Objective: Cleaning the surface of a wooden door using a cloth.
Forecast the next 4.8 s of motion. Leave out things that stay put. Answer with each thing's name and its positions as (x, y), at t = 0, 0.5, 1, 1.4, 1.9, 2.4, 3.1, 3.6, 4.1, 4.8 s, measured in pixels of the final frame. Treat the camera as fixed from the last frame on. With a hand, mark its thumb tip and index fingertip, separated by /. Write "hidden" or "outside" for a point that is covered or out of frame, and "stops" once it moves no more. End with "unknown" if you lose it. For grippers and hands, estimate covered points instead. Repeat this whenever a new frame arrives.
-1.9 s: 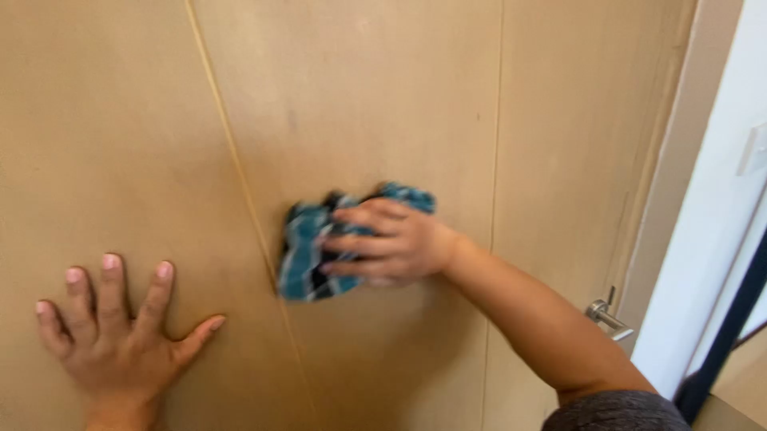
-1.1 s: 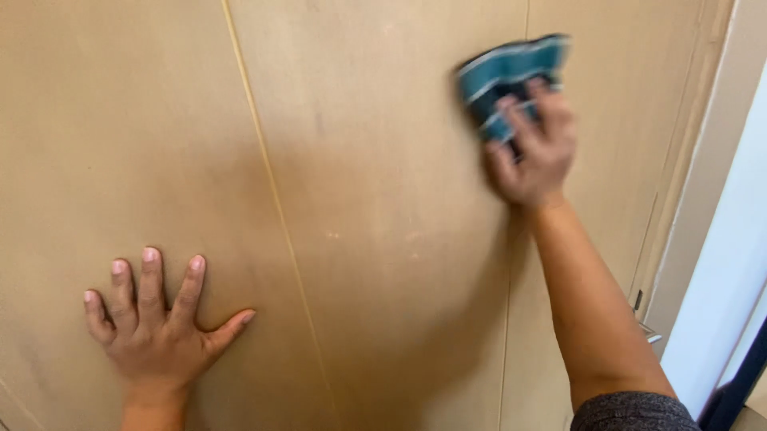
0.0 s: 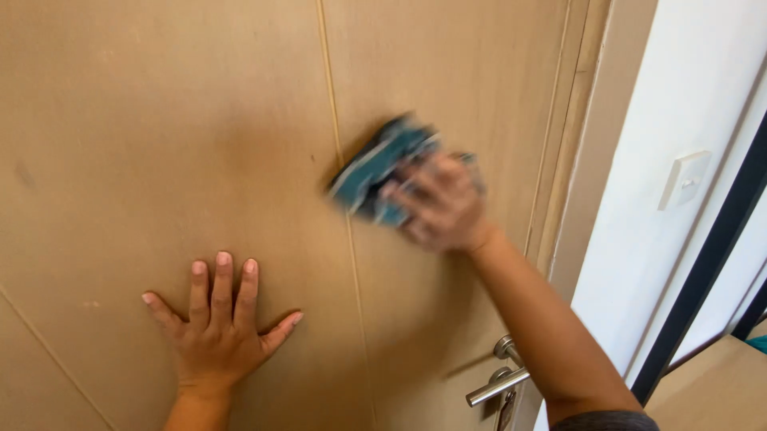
teal and black plaid cloth: (393, 174) (399, 234) (394, 315) (433, 203) (451, 194) (447, 195) (457, 215) (423, 215) (425, 249) (488, 204)
left hand: (297, 313)/(249, 260) (292, 323)/(243, 267) (287, 333)/(242, 276) (284, 332)/(237, 277) (287, 320)/(239, 265) (275, 325)/(226, 273) (286, 325)/(238, 271) (298, 320)/(248, 271) (296, 319)/(249, 264) (276, 314)/(229, 261)
right hand: (406, 213)/(388, 187) (412, 259)/(388, 251) (409, 326)/(383, 325) (428, 251)/(425, 220) (445, 245)/(446, 209) (438, 246)/(442, 210) (467, 247)/(457, 223) (442, 249)/(428, 224) (445, 280)/(427, 257) (461, 247)/(478, 214)

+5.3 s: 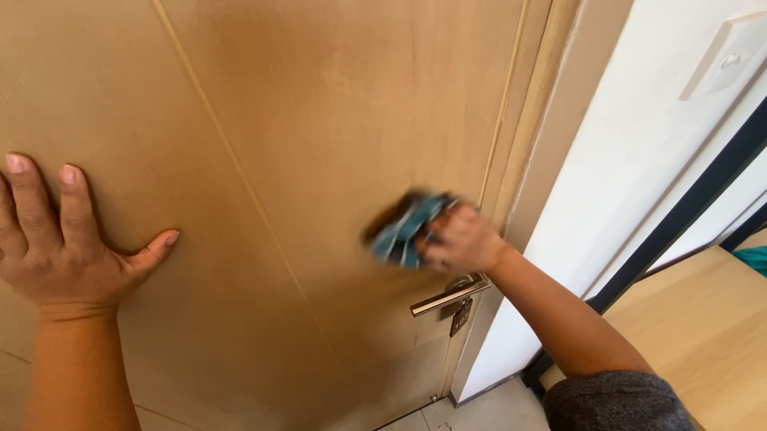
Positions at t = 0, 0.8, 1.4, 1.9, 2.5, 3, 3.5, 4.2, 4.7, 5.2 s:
teal and black plaid cloth: (413, 229) (499, 73) (295, 129) (431, 34) outside outside outside outside outside outside
left hand: (171, 230)/(73, 167) (177, 246)/(77, 192) (177, 247)/(90, 188) (226, 209)/(171, 152) (44, 325)/outside (30, 307)/outside (8, 294)/outside outside outside (11, 309)/outside
right hand: (429, 255)/(424, 245) (461, 120)/(492, 85) (295, 198)/(285, 142) (421, 66)/(455, 18) outside outside outside outside outside outside

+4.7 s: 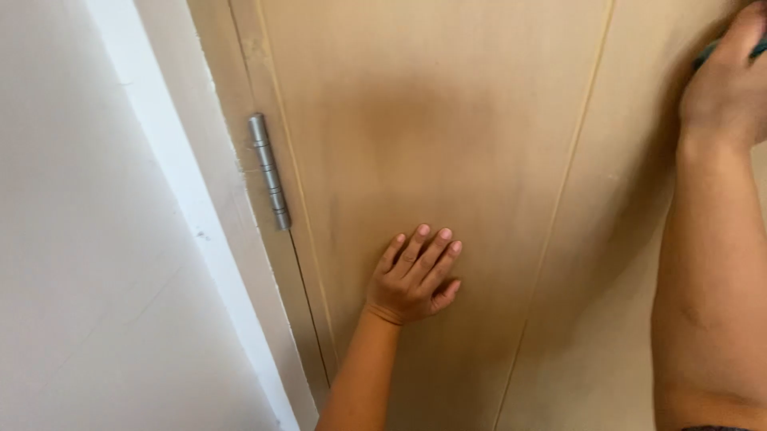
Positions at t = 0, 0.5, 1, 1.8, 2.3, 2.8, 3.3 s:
teal and black plaid cloth: (725, 48) (344, 44) (256, 200) (306, 63) (471, 47) (714, 77) outside
left hand: (453, 275)/(456, 239) (457, 280)/(469, 248) (450, 279)/(450, 253) (453, 275)/(460, 248) (449, 273)/(466, 244) (444, 277)/(457, 249) (439, 268)/(433, 235)
right hand: (705, 33)/(706, 22) (365, 139)/(334, 104) (278, 246)/(273, 212) (282, 156)/(303, 112) (392, 123)/(375, 66) (654, 96)/(698, 50) outside

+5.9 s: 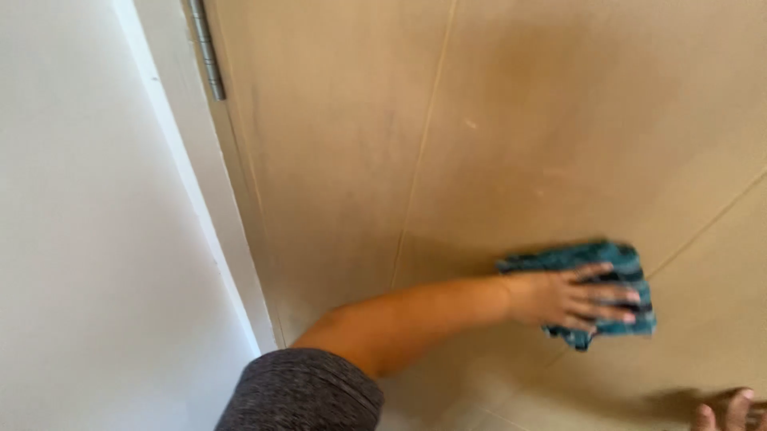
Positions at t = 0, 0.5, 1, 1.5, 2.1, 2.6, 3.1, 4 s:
teal and black plaid cloth: (587, 287) (616, 177) outside outside outside outside outside (732, 268)
left hand: (577, 315)/(617, 322) (636, 228)/(690, 208) outside outside outside outside outside (744, 326)/outside
right hand: (686, 417)/(709, 404) outside outside outside outside outside outside outside

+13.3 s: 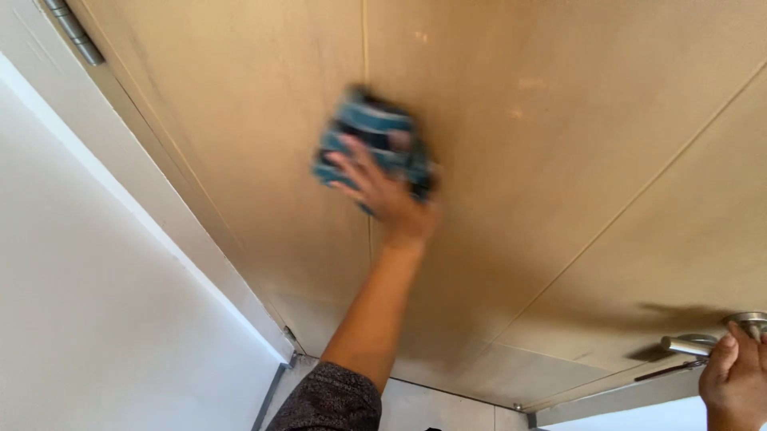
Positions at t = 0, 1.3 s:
teal and black plaid cloth: (375, 147) (665, 281)
left hand: (436, 166)/(375, 131) (647, 287)/(711, 293)

